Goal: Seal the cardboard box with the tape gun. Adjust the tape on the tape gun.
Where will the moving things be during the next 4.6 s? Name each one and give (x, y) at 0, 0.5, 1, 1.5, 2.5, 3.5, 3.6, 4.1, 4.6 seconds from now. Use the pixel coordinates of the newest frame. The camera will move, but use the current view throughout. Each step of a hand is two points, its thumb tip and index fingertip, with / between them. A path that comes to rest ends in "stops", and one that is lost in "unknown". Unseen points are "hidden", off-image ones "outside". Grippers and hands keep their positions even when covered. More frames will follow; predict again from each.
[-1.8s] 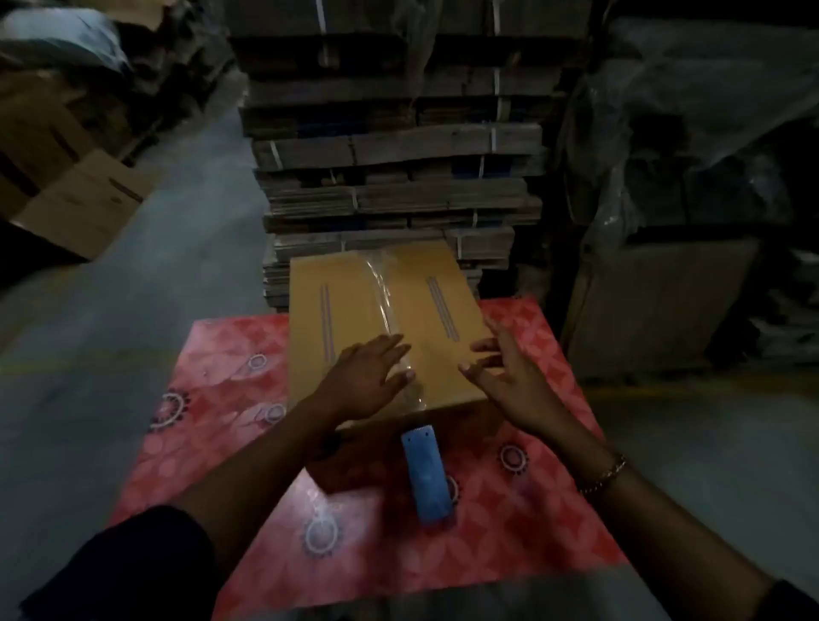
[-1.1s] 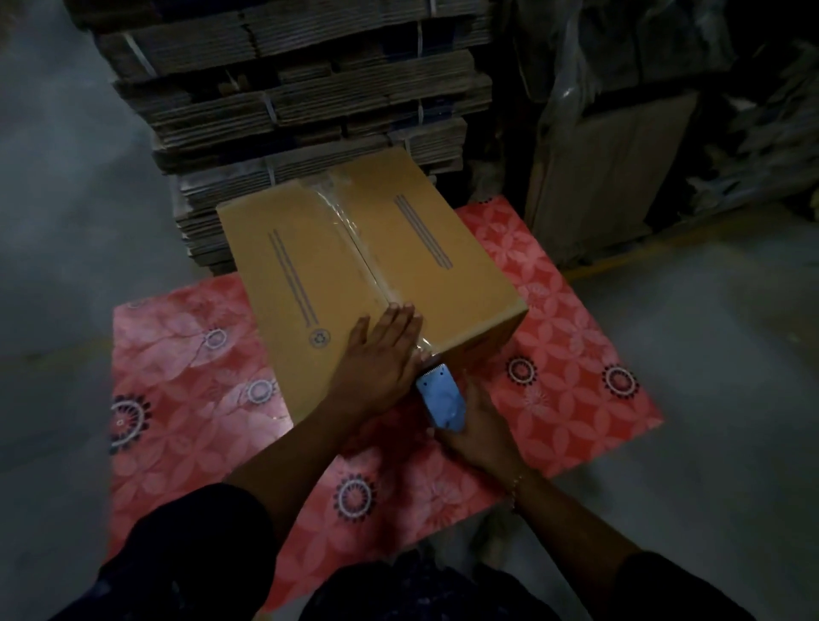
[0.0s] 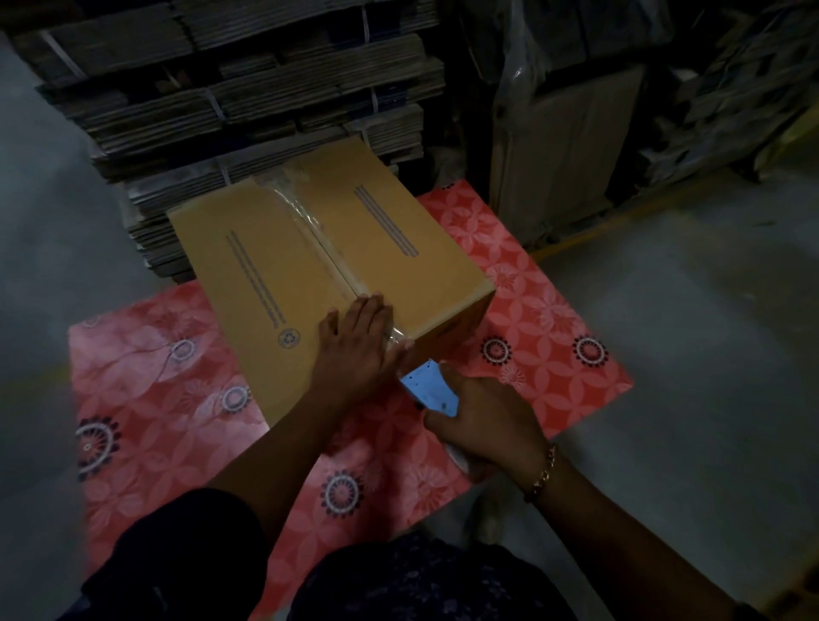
blue tape gun with clear tape roll: (442, 407) (461, 429) (497, 409) (544, 404) (682, 407) (584, 312) (579, 306) (538, 293) (520, 283)
left hand: (405, 340)/(384, 309) (406, 353)/(379, 310) (419, 342)/(383, 314) (417, 349)/(380, 309) (637, 413)/(589, 349) (497, 307)/(538, 290) (494, 301)/(541, 286) (458, 293)/(496, 280) (459, 287)/(513, 277)
right hand: (420, 413)/(436, 362) (442, 438)/(450, 412) (487, 423)/(489, 371) (528, 417)/(520, 362) (596, 381)/(565, 348) (578, 371)/(567, 337) (570, 355)/(557, 337) (566, 346)/(544, 340) (588, 359)/(573, 357)

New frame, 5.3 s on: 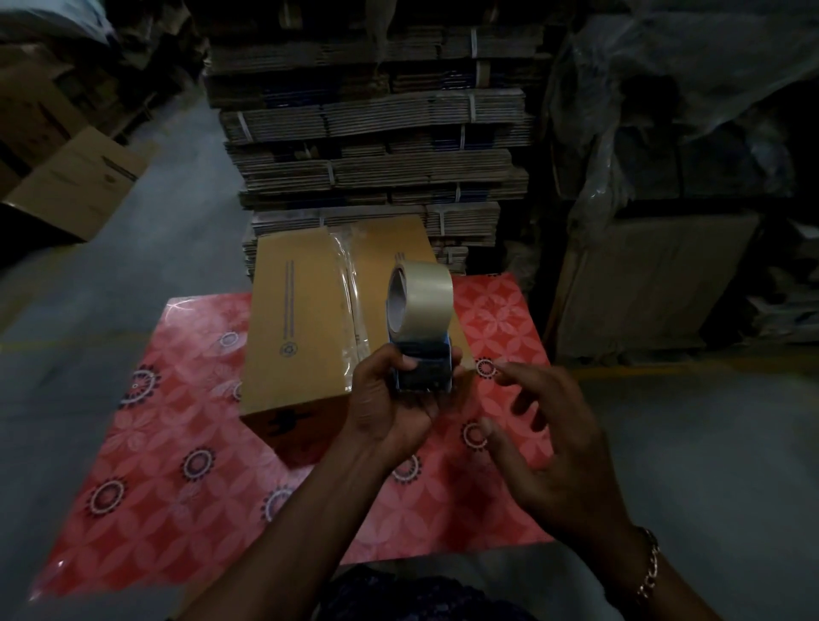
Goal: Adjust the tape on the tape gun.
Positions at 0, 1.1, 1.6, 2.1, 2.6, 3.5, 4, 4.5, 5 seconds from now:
blue tape gun with clear tape roll: (421, 327) (426, 322) (431, 318) (429, 308) (426, 302) (407, 305) (408, 301) (414, 297) (418, 293)
left hand: (426, 365)/(447, 331) (423, 344)/(450, 330) (428, 343)/(453, 331) (431, 341)/(454, 321) (429, 348)/(455, 329) (416, 359)/(438, 328) (425, 366)/(441, 333) (437, 357)/(449, 333) (433, 352)/(447, 337)
right hand: (487, 420)/(496, 367) (465, 391)/(464, 345) (469, 383)/(464, 366) (465, 375)/(457, 379) (452, 355)/(459, 367) (465, 345)/(462, 330) (440, 364)/(466, 340) (445, 362)/(461, 345) (455, 352)/(461, 355)

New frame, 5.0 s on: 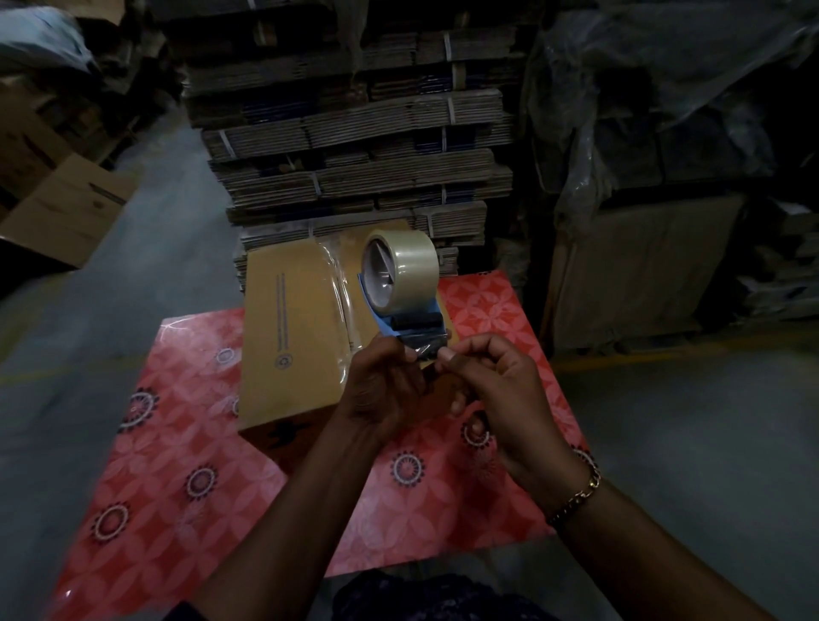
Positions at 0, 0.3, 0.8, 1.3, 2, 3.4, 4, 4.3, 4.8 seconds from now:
blue tape gun with clear tape roll: (404, 296) (403, 298) (410, 304) (412, 308) (415, 310) (413, 306) (410, 311) (440, 340) (468, 406)
left hand: (422, 353)/(437, 337) (423, 357)/(434, 331) (430, 361)/(446, 347) (409, 336)/(444, 324) (410, 332)/(447, 326) (412, 327)/(437, 315) (397, 323)/(434, 318) (411, 328)/(441, 346) (464, 359)/(457, 354)
right hand: (444, 351)/(450, 354) (443, 352)/(454, 360) (440, 349)/(456, 344) (420, 358)/(453, 333) (454, 353)/(441, 332) (424, 366)/(433, 355) (440, 374)/(450, 354) (507, 337)/(483, 346) (491, 401)/(483, 396)

